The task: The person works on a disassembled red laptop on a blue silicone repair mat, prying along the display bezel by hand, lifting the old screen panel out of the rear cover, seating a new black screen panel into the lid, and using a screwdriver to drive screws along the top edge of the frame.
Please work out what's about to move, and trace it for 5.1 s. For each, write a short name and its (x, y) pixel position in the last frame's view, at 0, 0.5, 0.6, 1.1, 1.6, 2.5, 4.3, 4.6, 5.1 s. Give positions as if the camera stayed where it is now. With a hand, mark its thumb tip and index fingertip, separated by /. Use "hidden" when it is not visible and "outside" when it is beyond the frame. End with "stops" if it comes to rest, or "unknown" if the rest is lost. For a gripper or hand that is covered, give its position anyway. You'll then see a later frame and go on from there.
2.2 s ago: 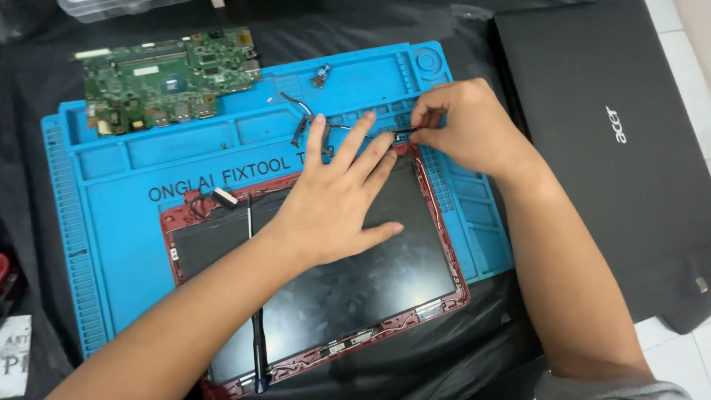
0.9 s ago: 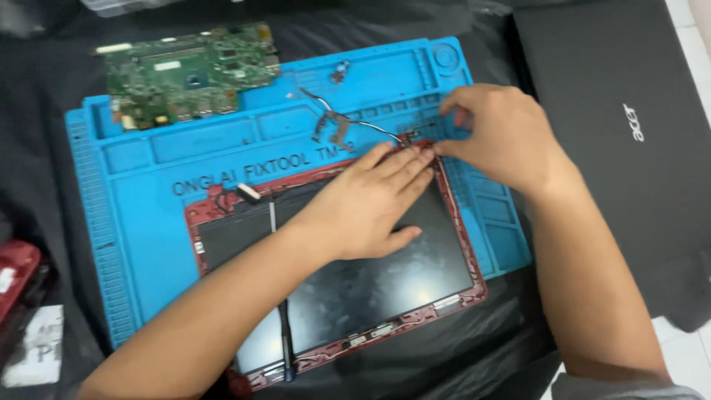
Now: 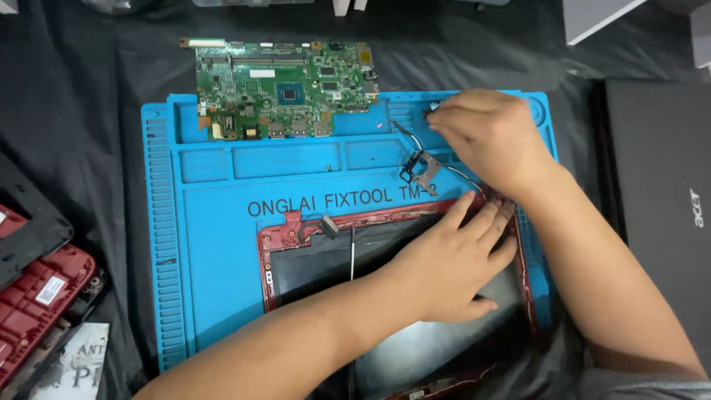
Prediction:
black screwdriver with blue cap: (352, 267) (352, 267) (352, 267) (352, 267) (352, 267) (352, 345) (664, 234) (677, 225) (677, 229)
tiny screw: hidden hidden hidden hidden (510, 210) hidden (494, 203) (497, 202) (501, 213)
left hand: (490, 306)/(510, 232) (489, 311)/(511, 238) (491, 311)/(512, 240) (492, 313)/(518, 249) (504, 217)/(509, 195) (508, 208)/(503, 203) (478, 200)/(483, 209) (481, 199)/(484, 208) (491, 211)/(493, 222)
right hand: (440, 132)/(436, 121) (488, 143)/(473, 141) (501, 160)/(485, 160) (553, 188)/(532, 191) (502, 208)/(515, 202) outside outside outside outside

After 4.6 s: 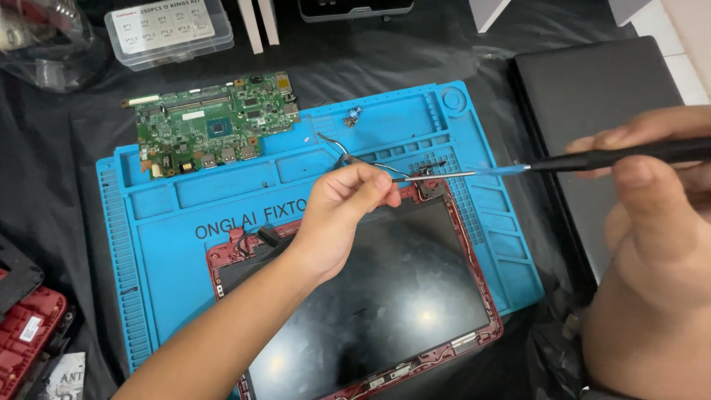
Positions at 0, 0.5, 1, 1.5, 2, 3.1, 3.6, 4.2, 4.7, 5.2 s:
black screwdriver with blue cap: (558, 164) (558, 167) (561, 141) (505, 135) (480, 134) (469, 145) (461, 142) (462, 138) (460, 130) (451, 151)
tiny screw: (398, 180) (403, 188) (449, 194) (443, 191) hidden hidden hidden hidden hidden hidden
left hand: (383, 180)/(390, 188) (392, 188)/(400, 198) (432, 263)/(433, 201) (423, 270)/(423, 205) (426, 266)/(424, 202) (427, 266)/(423, 203) (426, 265)/(423, 204) (426, 266)/(422, 204) (426, 267)/(421, 209) (418, 268)/(415, 221)
right hand: (634, 169)/(623, 166) (634, 164)/(629, 157) (582, 136)/(627, 91) (520, 119)/(563, 52) (495, 118)/(535, 55) (489, 119)/(530, 73) (478, 121)/(511, 68) (489, 118)/(499, 81) (484, 107)/(504, 52) (475, 120)/(489, 93)

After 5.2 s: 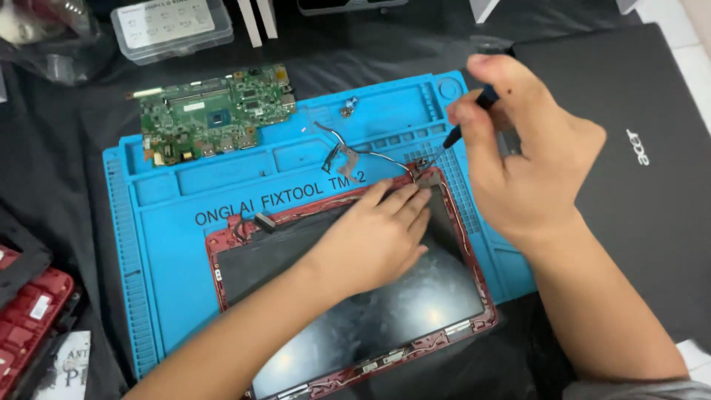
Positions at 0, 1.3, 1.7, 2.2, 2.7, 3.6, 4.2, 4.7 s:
black screwdriver with blue cap: (457, 133) (466, 114) (455, 117) (455, 124) (454, 126) (454, 122) (499, 88) (533, 75)
left hand: (421, 252)/(419, 205) (339, 124)/(333, 111) (336, 117)/(329, 118) (340, 135)/(336, 129) (336, 142)/(337, 138) (347, 130)/(336, 132) (379, 131)/(380, 128) (368, 105)/(378, 104)
right hand: (476, 96)/(489, 66) (444, 111)/(440, 95) (436, 117)/(430, 97) (438, 127)/(431, 102) (441, 132)/(433, 106) (442, 126)/(436, 99) (506, 97)/(528, 69) (586, 61)/(625, 42)

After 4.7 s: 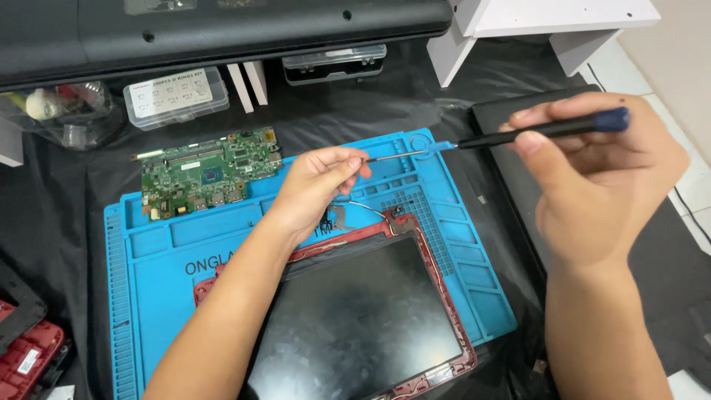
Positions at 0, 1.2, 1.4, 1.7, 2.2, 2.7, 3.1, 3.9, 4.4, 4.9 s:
black screwdriver with blue cap: (489, 140) (473, 150) (474, 148) (479, 148) (481, 147) (480, 141) (474, 155) (446, 169) (438, 174) (439, 167)
left hand: (358, 162)/(369, 160) (352, 152)/(365, 159) (354, 155)/(366, 157) (357, 158)/(368, 161) (363, 163)/(373, 166) (367, 167)/(377, 174) (375, 177)/(381, 166) (380, 234)/(398, 221) stops
right hand: (530, 129)/(560, 113) (495, 149)/(527, 130) (496, 148)/(530, 127) (503, 144)/(535, 126) (509, 142)/(538, 123) (511, 130)/(563, 94) (499, 130)/(541, 74) (447, 163)/(453, 114) (425, 161)/(453, 106) (456, 139)/(454, 96)

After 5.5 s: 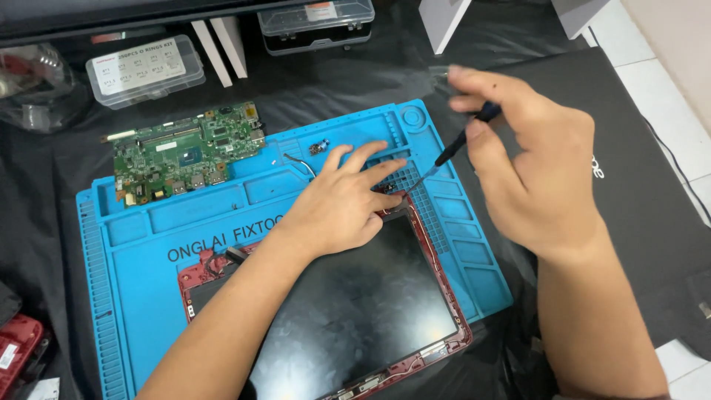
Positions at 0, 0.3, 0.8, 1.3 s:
black screwdriver with blue cap: (451, 150) (440, 155) (440, 160) (443, 160)
right hand: (469, 125)/(467, 81) (436, 126)/(458, 88) (438, 114)/(462, 100) (444, 141)/(457, 112)

